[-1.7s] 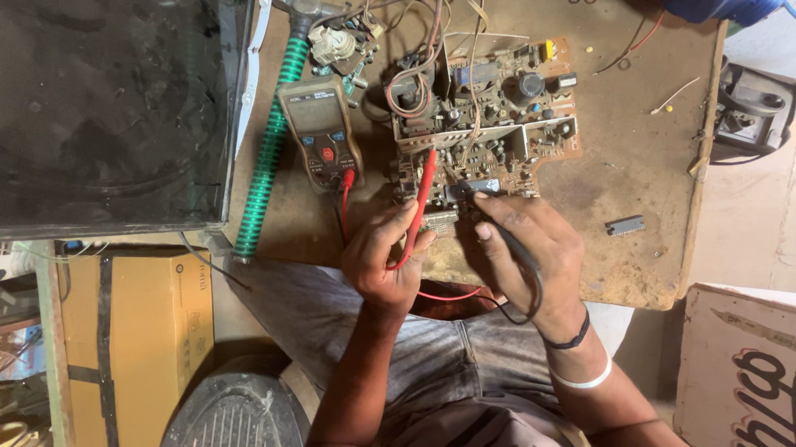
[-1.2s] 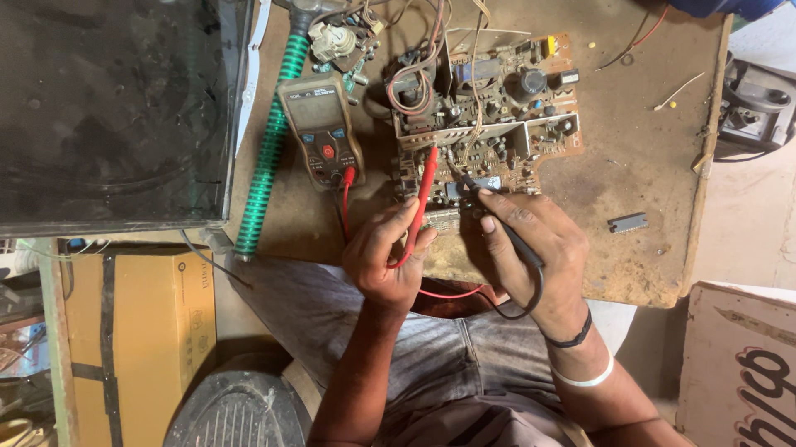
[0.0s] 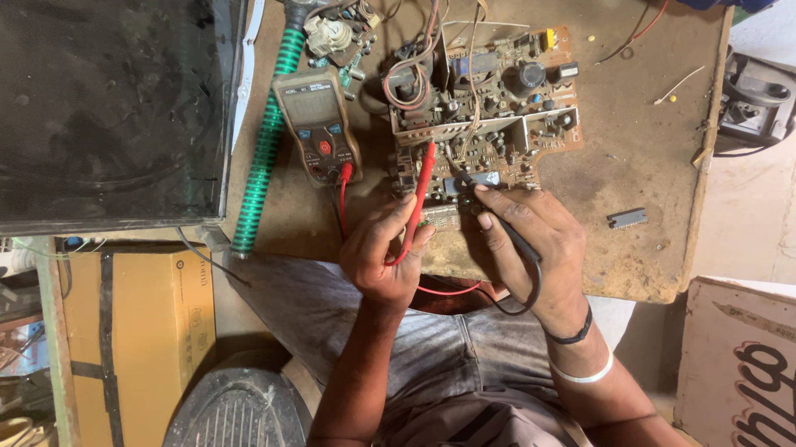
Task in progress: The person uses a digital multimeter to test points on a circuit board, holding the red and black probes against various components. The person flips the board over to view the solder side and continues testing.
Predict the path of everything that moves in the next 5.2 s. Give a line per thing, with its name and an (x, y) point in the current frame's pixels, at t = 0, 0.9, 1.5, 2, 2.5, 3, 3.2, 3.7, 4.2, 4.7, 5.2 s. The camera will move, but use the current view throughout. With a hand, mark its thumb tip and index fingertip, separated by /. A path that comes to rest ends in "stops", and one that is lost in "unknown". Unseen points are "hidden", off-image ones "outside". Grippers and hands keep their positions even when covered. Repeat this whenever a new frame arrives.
black multimeter probe: (500, 219) (529, 238) (545, 239) (582, 255) (570, 251) (564, 250) (569, 250) (564, 247) (567, 250) (523, 258) (589, 214)
right hand: (484, 216)/(484, 188) (502, 217)/(511, 201) (524, 213)/(525, 197) (555, 233)/(521, 230) (543, 225)/(512, 222) (539, 225)/(510, 219) (542, 224)/(517, 233) (535, 225)/(507, 220) (537, 228)/(510, 222) (491, 231)/(508, 220) (548, 203)/(550, 196)

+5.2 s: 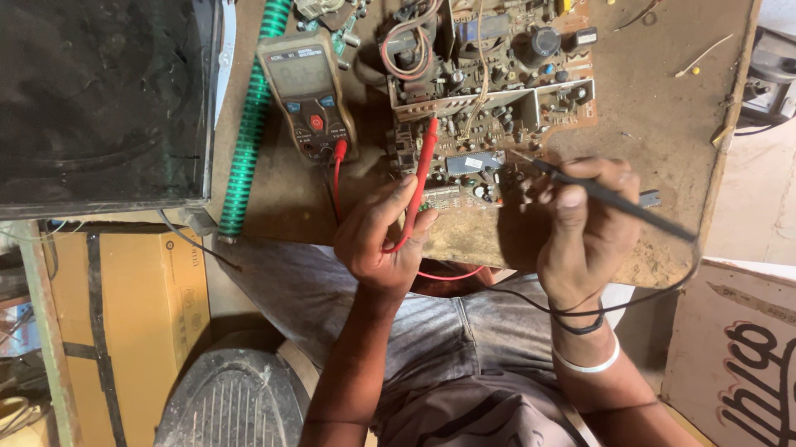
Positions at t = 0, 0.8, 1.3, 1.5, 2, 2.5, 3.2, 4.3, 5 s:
red multimeter probe: (423, 168) (425, 164) (425, 163) (426, 162) (427, 162) (430, 164) (431, 163) (432, 161) (439, 165)
black multimeter probe: (609, 197) (610, 187) (585, 179) (585, 177) (636, 171) (631, 180) (631, 205) (628, 208) (631, 212)
left hand: (439, 206)/(408, 181) (440, 207)/(408, 181) (439, 209)/(408, 181) (438, 207)/(407, 180) (440, 207)/(408, 181) (436, 204)/(410, 179) (441, 200)/(414, 176) (436, 199)/(410, 174) (444, 195)/(418, 169)
right hand: (564, 185)/(566, 176) (564, 183)/(558, 176) (541, 177)/(538, 171) (539, 176)/(537, 171) (592, 177)/(574, 177) (589, 182)/(581, 171) (594, 187)/(592, 175) (595, 189)/(593, 180) (597, 195)/(594, 182)

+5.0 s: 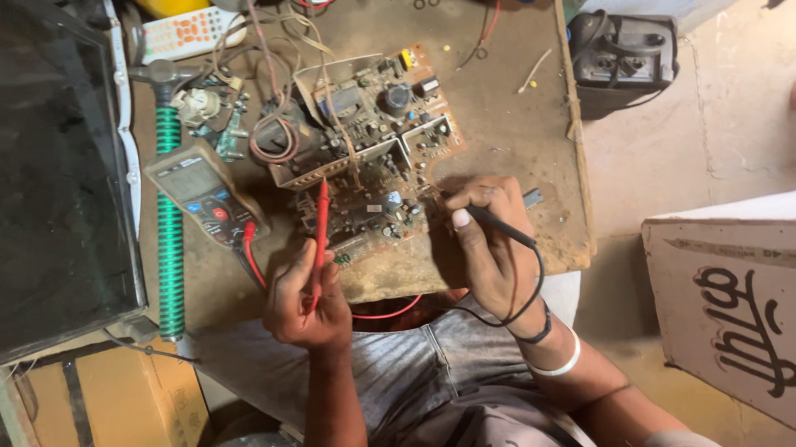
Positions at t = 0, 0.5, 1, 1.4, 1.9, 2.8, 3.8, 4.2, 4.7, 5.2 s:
black multimeter probe: (491, 220) (490, 226) (479, 249) (470, 247) (470, 246) (484, 249) (491, 253) (483, 250) stops
left hand: (332, 254)/(306, 238) (331, 256)/(304, 240) (336, 259)/(304, 244) (339, 257)/(302, 242) (338, 259)/(304, 246) (337, 263)/(304, 248) (338, 265)/(306, 253) stops
right hand: (460, 214)/(455, 204) (457, 218)/(453, 211) (451, 234)/(454, 223) (441, 231)/(446, 223) (442, 233)/(444, 225) (457, 234)/(453, 227) (461, 247)/(459, 239) (454, 246)/(456, 238) (450, 242)/(450, 234) (453, 243)/(450, 233)

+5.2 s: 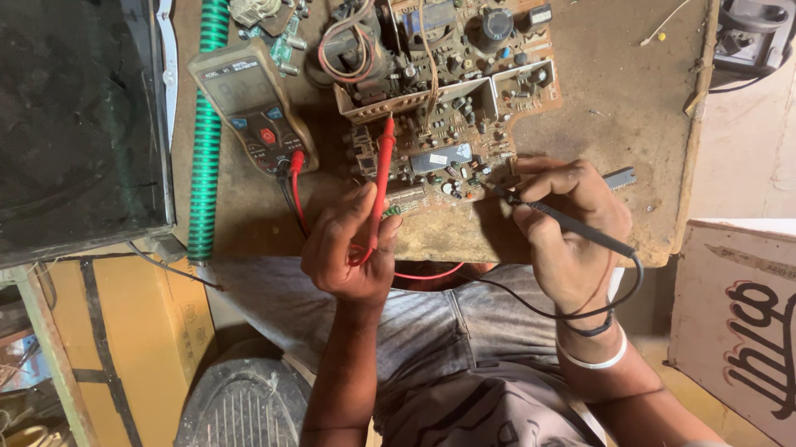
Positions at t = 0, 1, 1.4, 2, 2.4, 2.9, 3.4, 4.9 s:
black multimeter probe: (568, 223) (562, 220) (587, 221) (566, 225) (559, 216) (556, 220) (553, 222) (531, 209)
right hand: (531, 211)/(532, 198) (520, 212)/(525, 198) (544, 216)/(538, 198) (519, 224)/(488, 185) (512, 224)/(485, 180) (509, 236)/(476, 186) (516, 231)/(479, 194) (472, 199)/(478, 154)

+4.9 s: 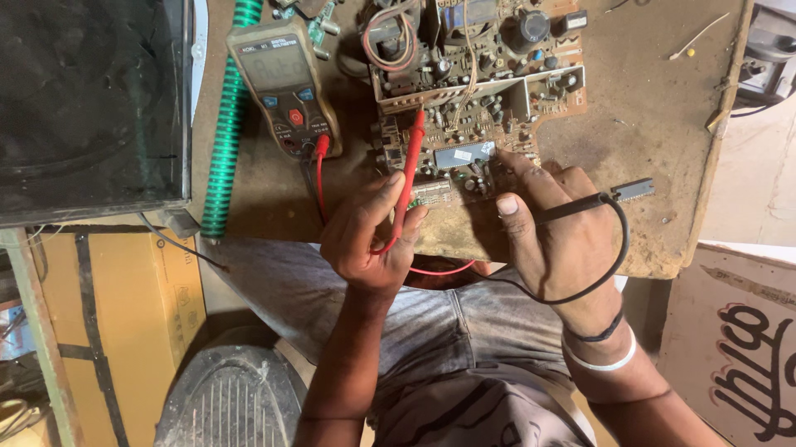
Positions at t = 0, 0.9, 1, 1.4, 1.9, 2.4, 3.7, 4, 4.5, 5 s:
black multimeter probe: (560, 211) (591, 212) (589, 213) (599, 212) (652, 228) (574, 231) (607, 232) (645, 238) (543, 231) (530, 214)
right hand: (501, 196)/(509, 154) (526, 174)/(513, 162) (525, 171)/(514, 159) (532, 169)/(515, 160) (618, 181)/(572, 148) (531, 190)/(525, 161) (592, 194)/(549, 156) (636, 204)/(572, 161) (509, 182)/(531, 168) (510, 174)/(537, 162)

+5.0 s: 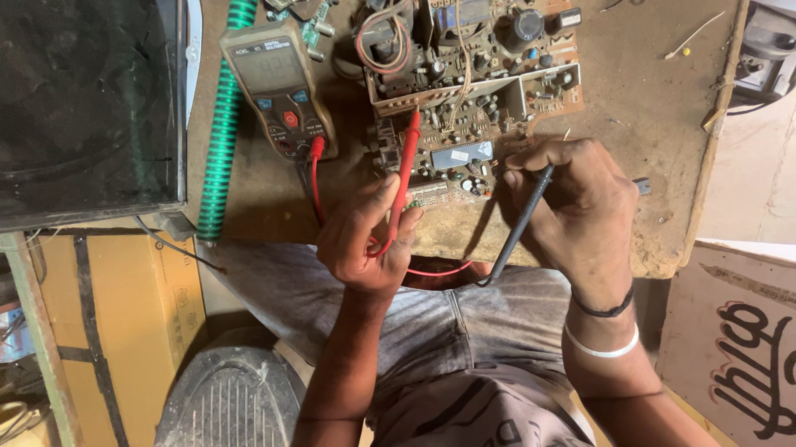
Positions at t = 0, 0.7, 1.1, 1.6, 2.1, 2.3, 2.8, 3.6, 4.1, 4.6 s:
black multimeter probe: (525, 215) (520, 218) (515, 212) (515, 216) (505, 227) (500, 231) (501, 230) (501, 219) stops
right hand: (505, 175)/(532, 162) (503, 178)/(535, 174) (503, 169)/(539, 169) (503, 172)/(537, 166) (491, 194)/(504, 181) (490, 194)/(498, 183) (487, 191)/(497, 186) (483, 179)/(509, 173) (477, 184)/(509, 178) (488, 179)/(509, 176)

